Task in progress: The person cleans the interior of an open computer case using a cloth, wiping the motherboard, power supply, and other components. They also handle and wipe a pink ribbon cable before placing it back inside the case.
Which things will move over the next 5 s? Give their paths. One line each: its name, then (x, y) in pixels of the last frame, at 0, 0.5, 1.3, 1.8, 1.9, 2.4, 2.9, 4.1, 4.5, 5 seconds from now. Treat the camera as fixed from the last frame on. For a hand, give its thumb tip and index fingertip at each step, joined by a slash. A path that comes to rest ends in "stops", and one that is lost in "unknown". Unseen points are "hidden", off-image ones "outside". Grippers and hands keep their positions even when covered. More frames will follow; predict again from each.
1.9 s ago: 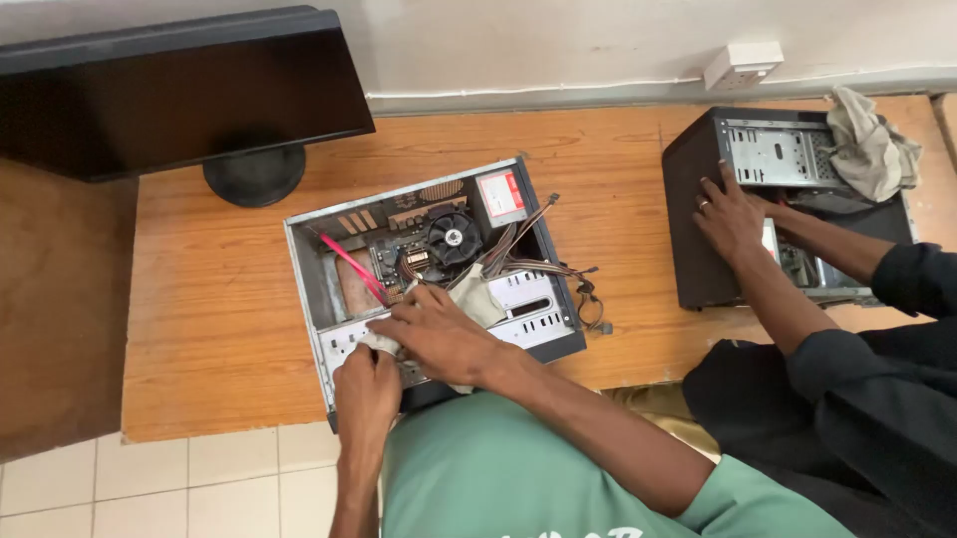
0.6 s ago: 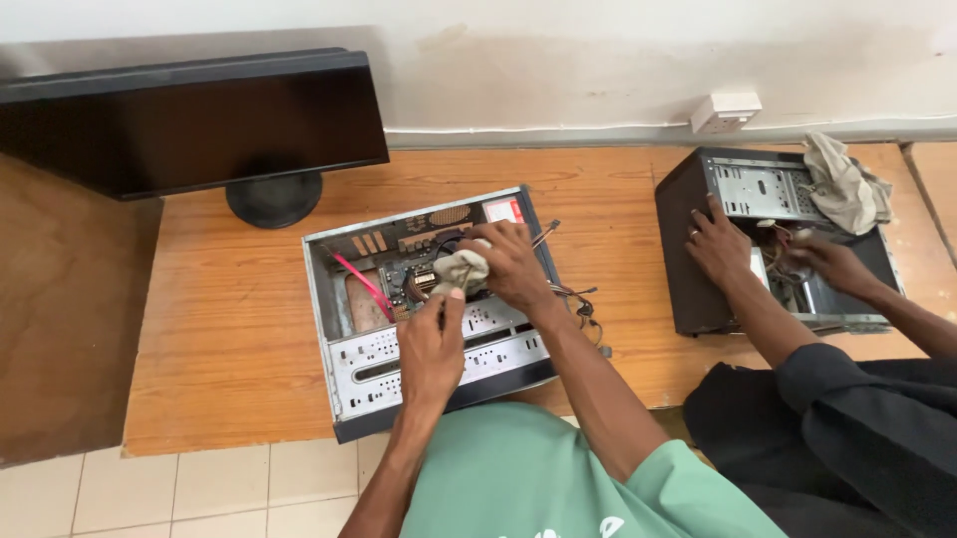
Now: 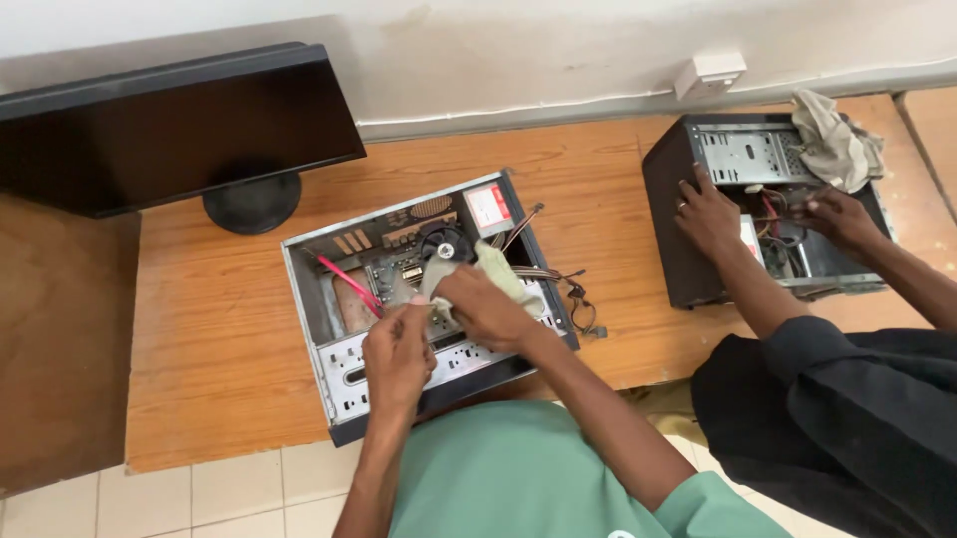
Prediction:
beige cleaning cloth: (486, 275) (482, 278) (492, 297) (593, 170) (575, 170) (435, 224) (456, 211) (458, 232) (528, 222) (650, 274)
thin black and yellow cable: (437, 303) (434, 300) (481, 314) (437, 321) stops
bundle of power supply wires: (541, 273) (541, 273) (541, 273) (541, 273) (541, 273) (541, 273) (541, 273) (541, 273) (464, 240) (498, 240)
left hand: (418, 300)/(431, 335) (412, 289)/(421, 324) (451, 343)/(438, 364) (321, 341)/(319, 351) (286, 319)/(291, 326) (311, 304)/(294, 301) (320, 308)/(293, 300) stops
right hand: (456, 311)/(437, 298) (470, 287)/(444, 274) (523, 257)/(521, 244) (672, 148)/(666, 119) (639, 143)/(625, 119) (418, 244)/(405, 222) (426, 269)/(432, 224) (420, 282)/(433, 277) (521, 224)/(531, 207) (645, 230)/(665, 239)

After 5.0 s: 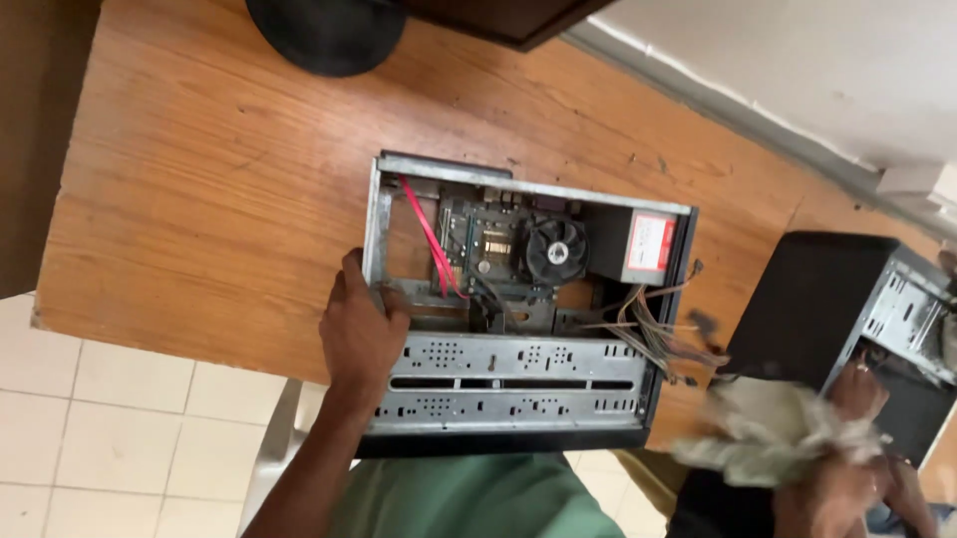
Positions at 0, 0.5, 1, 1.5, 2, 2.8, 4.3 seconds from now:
beige cleaning cloth: (775, 436) (517, 232) (527, 267) (554, 274) (549, 304) stops
pink ribbon cable: (429, 236) (429, 236) (429, 236) (429, 236) (429, 236) (396, 215) (389, 226)
left hand: (386, 287)/(361, 252) (388, 288)/(357, 252) (384, 282)/(359, 247) (387, 286)/(357, 248) (449, 328)/(457, 314) (444, 280)/(444, 280) (443, 279)/(435, 285)
right hand: (815, 403)/(814, 406) (474, 279)/(485, 252) (534, 264)/(531, 261) (568, 282)/(568, 284) (515, 316)/(519, 326) stops

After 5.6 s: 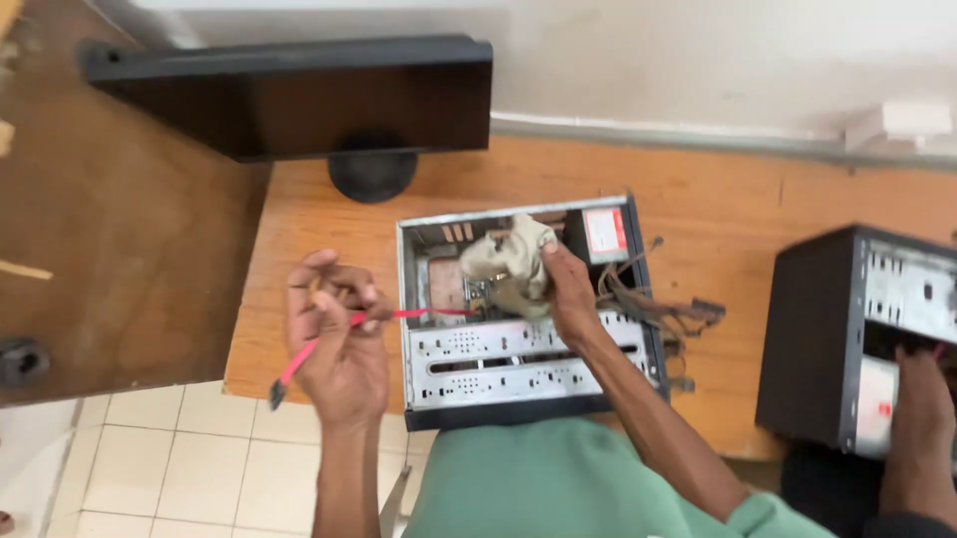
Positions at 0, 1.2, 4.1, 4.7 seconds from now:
beige cleaning cloth: (511, 263) (442, 349) (468, 363) (470, 346)
pink ribbon cable: (359, 318) hidden (440, 357) (409, 366)
left hand: (322, 291)/(333, 257) (475, 345)/(466, 308) unknown
right hand: (551, 245)/(523, 242) (459, 337)/(439, 356) (456, 354)/(443, 351) (490, 355)/(470, 339)

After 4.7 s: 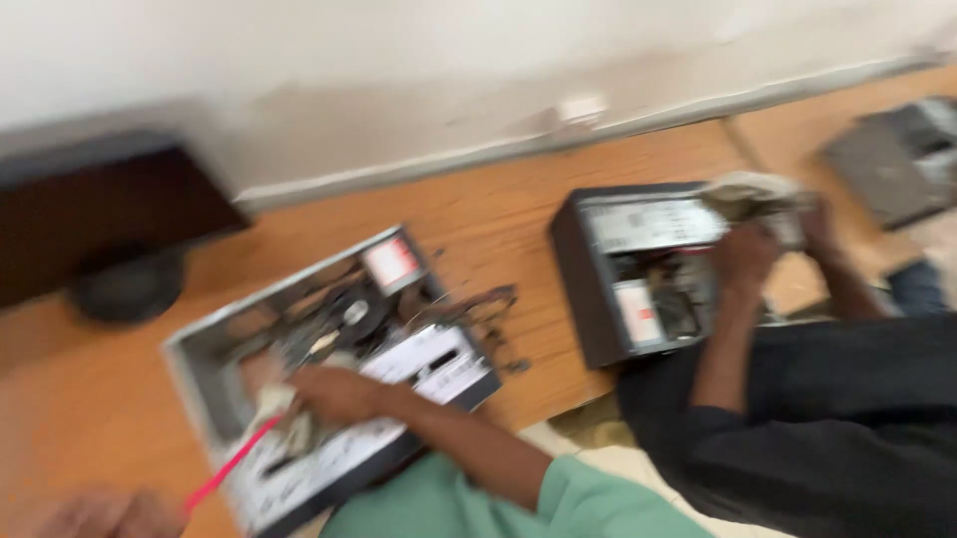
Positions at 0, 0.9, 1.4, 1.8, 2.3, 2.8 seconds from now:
beige cleaning cloth: (292, 411) (283, 370) (303, 398) (440, 316) (448, 352) (377, 370)
pink ribbon cable: (232, 465) (237, 416) (298, 462) (343, 360) (312, 361) (250, 387)
right hand: (317, 410)/(289, 404) (288, 357)/(272, 346) (326, 361)/(340, 349) (472, 267)/(453, 279) (498, 257)/(469, 254) (364, 407)/(366, 383)

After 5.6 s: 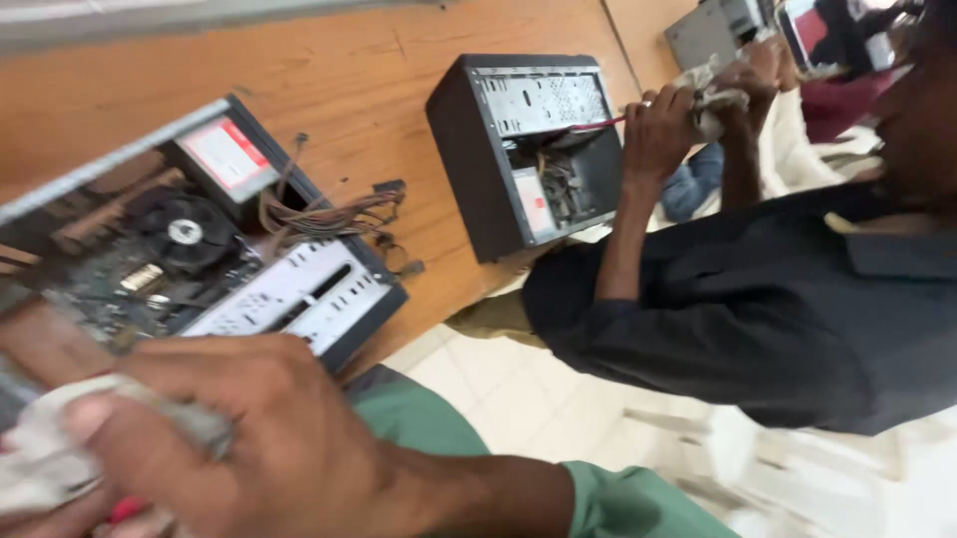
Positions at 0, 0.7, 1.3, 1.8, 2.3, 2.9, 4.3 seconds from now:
beige cleaning cloth: (67, 445) (265, 460) (294, 438) (168, 529) (575, 286) (424, 435) (361, 351)
pink ribbon cable: (129, 510) outside (63, 532) (27, 528) (182, 505) outside outside
right hand: (77, 432)/(92, 441) (293, 343)/(221, 385) (279, 340)/(241, 345) (261, 495)/(195, 487) (559, 310)/(522, 275) (449, 334)/(385, 329) (380, 267)/(374, 267)

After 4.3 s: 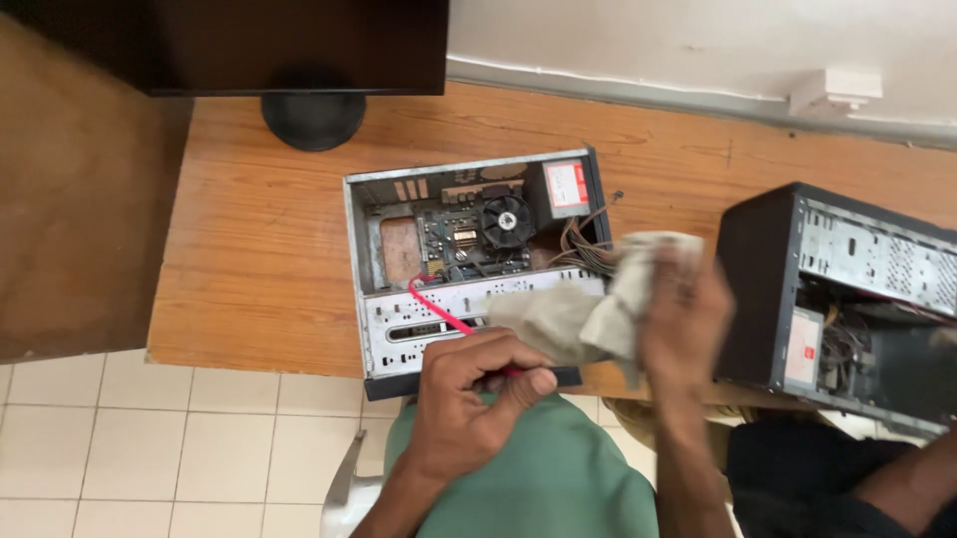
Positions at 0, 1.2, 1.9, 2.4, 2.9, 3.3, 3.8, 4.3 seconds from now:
beige cleaning cloth: (606, 306) (597, 261) (483, 271) (499, 279) (492, 321) (553, 407) (453, 330) (564, 374)
pink ribbon cable: (449, 318) (455, 297) (405, 284) (431, 258) (559, 337) (484, 302) (520, 309) (596, 351)
left hand: (550, 372)/(537, 370) (453, 283)/(468, 248) (425, 280)/(472, 255) (456, 284)/(491, 249) (371, 330)/(441, 318) (552, 370)/(556, 304) (421, 266)/(431, 277) (535, 306)/(574, 324)
right hand: (659, 254)/(644, 259) (623, 300)/(614, 242) (504, 341)/(516, 309) (559, 325)/(573, 310) (593, 338)/(567, 363) (562, 353)/(555, 359) (629, 313)/(610, 333) (597, 338)/(592, 338)

